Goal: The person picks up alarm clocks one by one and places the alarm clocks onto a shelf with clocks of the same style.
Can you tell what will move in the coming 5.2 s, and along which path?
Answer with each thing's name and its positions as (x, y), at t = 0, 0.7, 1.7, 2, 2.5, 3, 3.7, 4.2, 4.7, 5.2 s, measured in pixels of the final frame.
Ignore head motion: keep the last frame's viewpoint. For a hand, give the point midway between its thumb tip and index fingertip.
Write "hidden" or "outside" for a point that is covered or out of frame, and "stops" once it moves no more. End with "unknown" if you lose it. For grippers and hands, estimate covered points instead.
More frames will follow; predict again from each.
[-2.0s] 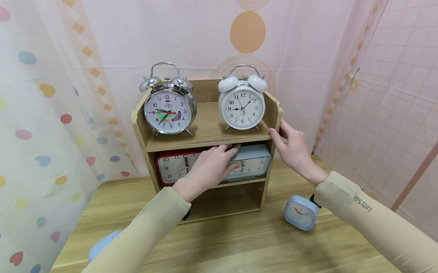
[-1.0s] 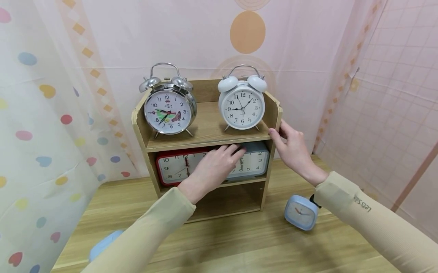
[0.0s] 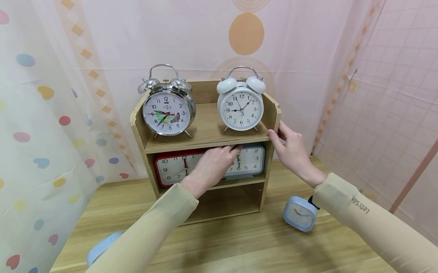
left hand: (227, 153) (229, 155) (208, 179) (189, 184) (153, 197) (133, 208) (118, 232) (116, 240) stops

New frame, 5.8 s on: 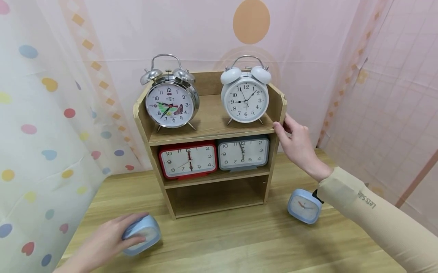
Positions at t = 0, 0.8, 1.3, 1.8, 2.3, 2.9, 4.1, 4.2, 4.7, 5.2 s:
small light blue alarm clock: (141, 235) (171, 222) (183, 218) (193, 214) (194, 211) (195, 206) (195, 202) stops
left hand: (140, 225) (169, 213) (181, 211) (190, 207) (191, 205) (192, 201) stops

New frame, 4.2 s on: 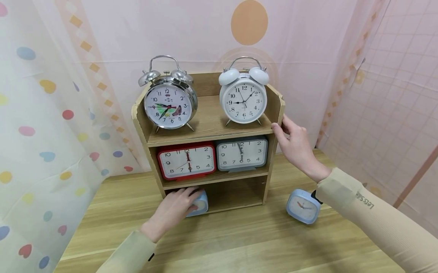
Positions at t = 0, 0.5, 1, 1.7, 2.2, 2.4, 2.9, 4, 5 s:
left hand: (191, 198) (191, 198) (191, 198) (189, 196) (188, 195) (188, 195) (190, 196) (182, 201) (141, 172)
right hand: (261, 119) (261, 120) (262, 120) (261, 121) (261, 120) (261, 120) (262, 120) (265, 117) (274, 143)

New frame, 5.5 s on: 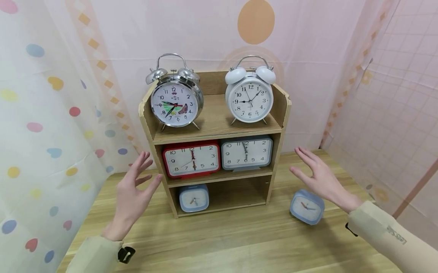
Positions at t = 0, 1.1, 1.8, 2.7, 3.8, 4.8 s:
small light blue alarm clock: (307, 207) (307, 207) (306, 207) (307, 207) (295, 203) (273, 204)
left hand: (145, 163) (156, 172) stops
right hand: (283, 158) (289, 186) (292, 193) (290, 195) (279, 194) (258, 197)

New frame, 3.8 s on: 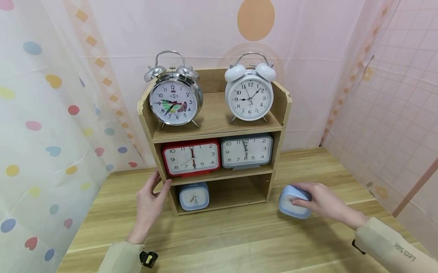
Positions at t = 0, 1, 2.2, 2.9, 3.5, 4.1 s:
small light blue alarm clock: (295, 202) (273, 203) (250, 197) (247, 193) stops
right hand: (280, 192) (258, 196) (236, 191) (231, 188) stops

